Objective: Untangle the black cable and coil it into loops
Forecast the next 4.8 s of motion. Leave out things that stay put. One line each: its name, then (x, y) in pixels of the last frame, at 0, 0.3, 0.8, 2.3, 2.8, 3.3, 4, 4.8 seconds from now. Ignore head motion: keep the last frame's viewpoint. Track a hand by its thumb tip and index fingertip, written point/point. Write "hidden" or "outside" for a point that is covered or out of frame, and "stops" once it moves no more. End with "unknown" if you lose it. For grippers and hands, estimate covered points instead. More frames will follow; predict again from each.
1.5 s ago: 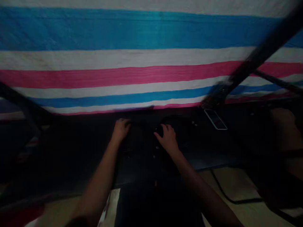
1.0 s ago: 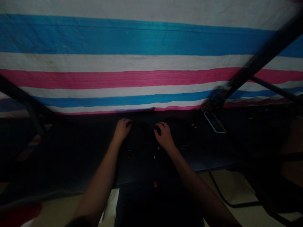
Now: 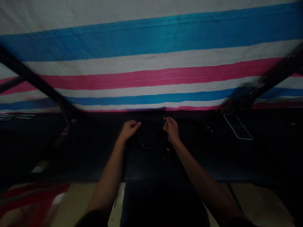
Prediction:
black cable: (151, 134) (151, 129) (147, 132) (136, 140) (146, 146) (151, 160) (139, 168) (163, 172)
left hand: (141, 123)/(139, 125) (136, 118)/(138, 122) (126, 114)/(128, 121) (67, 151)/(68, 156) unknown
right hand: (167, 116)/(164, 119) (168, 116)/(166, 119) (164, 118)/(163, 121) (183, 127)/(181, 135) (192, 120)/(190, 130) (179, 139)/(181, 150) (187, 165)/(187, 175) (180, 155)/(183, 166)

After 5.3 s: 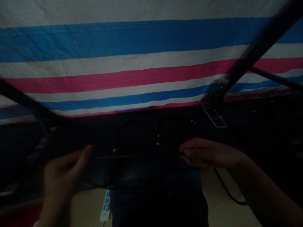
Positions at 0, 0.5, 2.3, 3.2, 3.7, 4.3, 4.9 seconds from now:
black cable: (135, 164) (138, 154) (145, 138) (151, 147) (154, 150) (151, 155) (147, 168)
left hand: (91, 151)/(87, 161) (79, 151)/(79, 158) (96, 144)/(97, 153) (125, 140)/(115, 156) (134, 145)/(125, 155) (122, 142)/(117, 150) (120, 138)/(120, 139)
right hand: (183, 152)/(188, 162) (199, 136)/(203, 145) unknown

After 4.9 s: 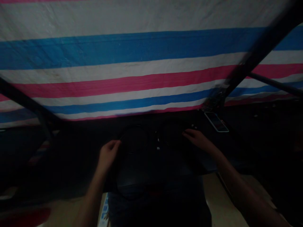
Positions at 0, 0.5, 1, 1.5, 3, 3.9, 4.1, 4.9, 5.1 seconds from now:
black cable: (147, 173) (147, 176) (146, 169) (142, 161) (156, 149) (149, 146) (150, 144) (149, 138) (152, 131)
left hand: (121, 141)/(121, 143) (123, 147)/(123, 145) (127, 141)/(128, 139) (132, 140)/(130, 136) (155, 151)/(156, 142) (150, 141)/(152, 145) (152, 156)/(153, 156) (138, 159)/(142, 160) (135, 140)/(139, 143)
right hand: (183, 134)/(182, 136) (179, 133)/(179, 130) (178, 139)/(179, 137) (163, 146)/(162, 141) (155, 149)/(152, 152) (159, 135)/(155, 136) (164, 129)/(160, 130) (173, 128)/(171, 132) (177, 125)/(176, 131)

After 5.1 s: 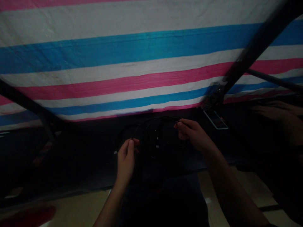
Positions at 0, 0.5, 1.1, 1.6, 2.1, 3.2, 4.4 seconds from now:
black cable: (151, 129) (152, 136) (153, 143) (155, 139) (152, 137) (154, 146) (153, 152)
left hand: (135, 139)/(139, 142) (137, 125)/(142, 128) (140, 125)/(142, 123) (138, 136)/(141, 134) (140, 154)/(146, 155) (147, 139)/(143, 134) (149, 128)/(149, 121)
right hand: (175, 123)/(175, 129) (166, 141)/(163, 142) (163, 147)/(160, 156) (169, 141)/(166, 149) (168, 140)/(164, 146) (167, 137)/(164, 127) (148, 145)/(147, 147)

